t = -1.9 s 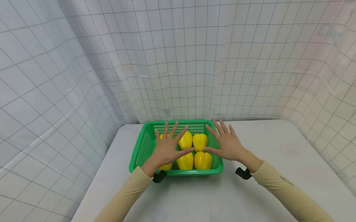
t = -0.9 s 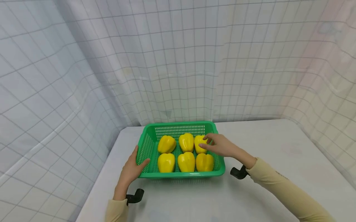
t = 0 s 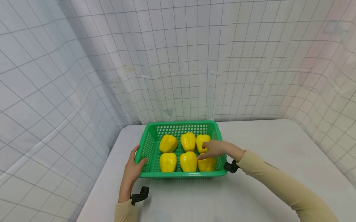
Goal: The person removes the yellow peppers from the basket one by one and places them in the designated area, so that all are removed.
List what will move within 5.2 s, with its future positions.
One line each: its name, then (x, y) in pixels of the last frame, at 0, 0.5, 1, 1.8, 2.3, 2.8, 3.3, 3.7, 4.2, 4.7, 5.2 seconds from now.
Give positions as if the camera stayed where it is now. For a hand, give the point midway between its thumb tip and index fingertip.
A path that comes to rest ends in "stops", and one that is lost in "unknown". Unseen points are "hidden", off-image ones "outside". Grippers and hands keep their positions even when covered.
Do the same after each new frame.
yellow bell pepper: (207, 163) (207, 163) (207, 163) (207, 163) (207, 162) (206, 162) (206, 160) (205, 156) (207, 148) (210, 142) (216, 137)
right hand: (194, 153) (195, 155) (195, 158) (194, 158) (195, 158) (196, 158) (195, 156) (195, 151) (199, 143) (205, 138) (212, 132)

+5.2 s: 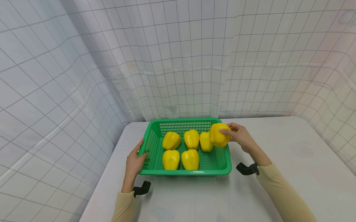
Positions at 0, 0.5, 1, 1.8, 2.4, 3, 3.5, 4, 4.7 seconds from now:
yellow bell pepper: (220, 135) (231, 131) (238, 132) (239, 136) stops
right hand: (216, 129) (227, 124) (232, 126) (232, 130) (231, 131) (231, 129) (232, 129) (234, 123) (218, 121)

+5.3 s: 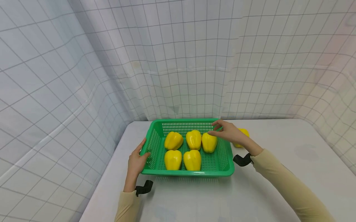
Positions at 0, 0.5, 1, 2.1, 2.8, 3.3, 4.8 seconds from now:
yellow bell pepper: (209, 142) (209, 142) (209, 142) (208, 144) (207, 142) (207, 139) (213, 130)
right hand: (204, 130) (200, 133) (200, 134) (199, 139) (199, 136) (199, 133) (207, 125)

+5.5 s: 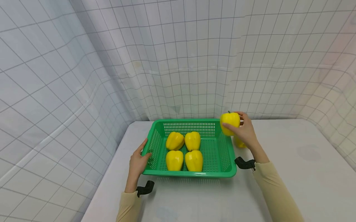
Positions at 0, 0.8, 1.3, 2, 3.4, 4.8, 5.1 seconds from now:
yellow bell pepper: (230, 124) (254, 124) (259, 128) (260, 135) hidden (259, 137) (259, 137)
right hand: (224, 118) (249, 118) (254, 123) (257, 129) unknown

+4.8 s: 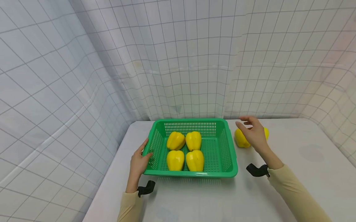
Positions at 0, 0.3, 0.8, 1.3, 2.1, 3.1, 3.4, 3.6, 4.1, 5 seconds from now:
yellow bell pepper: (195, 161) (195, 161) (195, 161) (195, 161) (195, 161) (195, 162) (195, 161) (195, 160) (196, 156) (207, 138)
right hand: (232, 121) (215, 128) (197, 143) (192, 151) (190, 156) (186, 156) (186, 156) (188, 155) (188, 149) (201, 131)

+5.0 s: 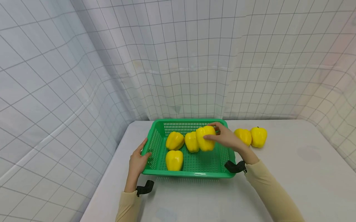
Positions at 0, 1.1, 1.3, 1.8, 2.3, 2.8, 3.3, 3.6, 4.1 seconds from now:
yellow bell pepper: (206, 138) (239, 125) (247, 124) (269, 126) (277, 131) (277, 136) (277, 138) stops
right hand: (200, 131) (237, 118) (246, 117) (268, 119) (276, 124) (277, 131) (277, 133) stops

